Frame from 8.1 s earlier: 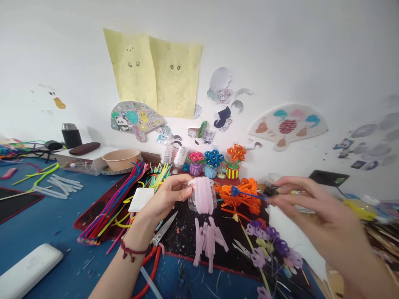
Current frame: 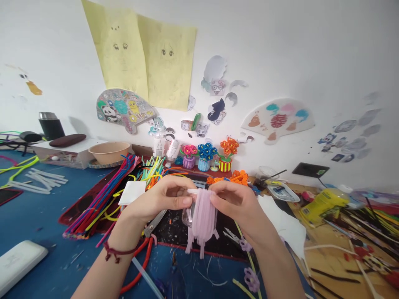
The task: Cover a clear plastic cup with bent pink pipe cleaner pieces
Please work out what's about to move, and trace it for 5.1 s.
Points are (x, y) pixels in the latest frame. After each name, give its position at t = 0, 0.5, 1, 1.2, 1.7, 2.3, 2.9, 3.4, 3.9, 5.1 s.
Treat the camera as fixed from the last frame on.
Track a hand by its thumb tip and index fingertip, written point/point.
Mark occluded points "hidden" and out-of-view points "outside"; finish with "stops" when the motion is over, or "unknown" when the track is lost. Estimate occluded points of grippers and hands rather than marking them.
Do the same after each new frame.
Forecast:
clear plastic cup with pink pipe cleaners: (202, 215) (208, 202) (208, 204) (208, 207) (207, 209) (193, 195) (192, 249) (201, 250) (204, 256) hidden
left hand: (196, 202)/(192, 207) (201, 190)/(200, 194) (201, 189)/(195, 196) (201, 191)/(194, 197) (201, 190)/(195, 198) (197, 175)/(187, 191) (219, 220)/(222, 214) (222, 229)/(223, 230) (220, 234)/(223, 235) (221, 234)/(223, 236)
right hand: (208, 199)/(210, 196) (214, 203)/(210, 186) (216, 200)/(205, 185) (216, 201)/(205, 187) (215, 205)/(205, 191) (230, 184)/(234, 193) (230, 208)/(236, 214) (233, 212)/(236, 217) (235, 214)/(242, 222) (238, 216)/(247, 220)

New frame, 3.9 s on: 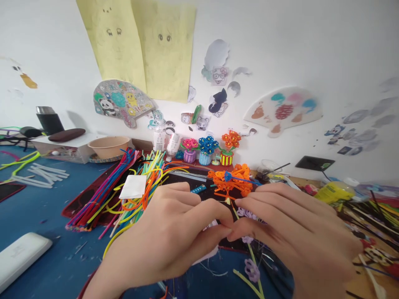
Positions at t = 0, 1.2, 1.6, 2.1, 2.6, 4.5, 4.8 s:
left hand: (221, 228)/(224, 229) (222, 228)/(224, 230) (226, 228)/(222, 231) (224, 227)/(224, 232) (219, 228)/(225, 230) (227, 232)/(216, 240) (230, 229)/(214, 239)
right hand: (238, 206)/(245, 215) (241, 209)/(251, 213) (241, 206)/(244, 210) (243, 209)/(245, 209) (250, 223)/(251, 224) unknown

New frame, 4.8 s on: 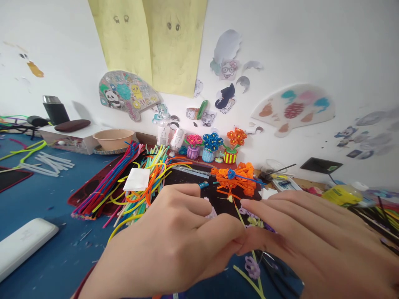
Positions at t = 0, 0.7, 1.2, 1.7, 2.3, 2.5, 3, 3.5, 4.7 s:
left hand: (244, 235)/(224, 243) (243, 234)/(234, 241) (240, 236)/(226, 247) (230, 232)/(231, 238) (237, 235)/(225, 245) (241, 238)/(223, 246) (232, 233)/(226, 239) (240, 237)/(237, 239) (242, 235)/(228, 242)

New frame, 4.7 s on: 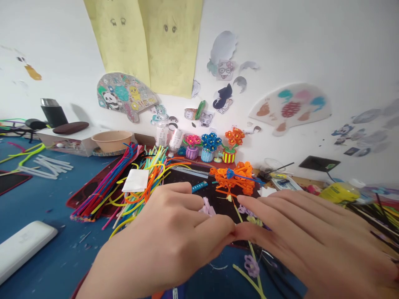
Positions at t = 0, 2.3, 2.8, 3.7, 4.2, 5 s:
clear plastic cup with pink pipe cleaners: hidden hidden (204, 284) (206, 271) (202, 284) (202, 284)
left hand: (232, 230)/(220, 237) (231, 246)/(228, 247) (236, 248)/(229, 251) (233, 242)/(235, 245) (234, 246)/(234, 254) (235, 256)/(235, 265)
right hand: (246, 209)/(243, 204) (263, 257)/(245, 228) (266, 238)/(248, 230) (271, 242)/(258, 235) (258, 254)/(248, 223) (267, 261)/(250, 237)

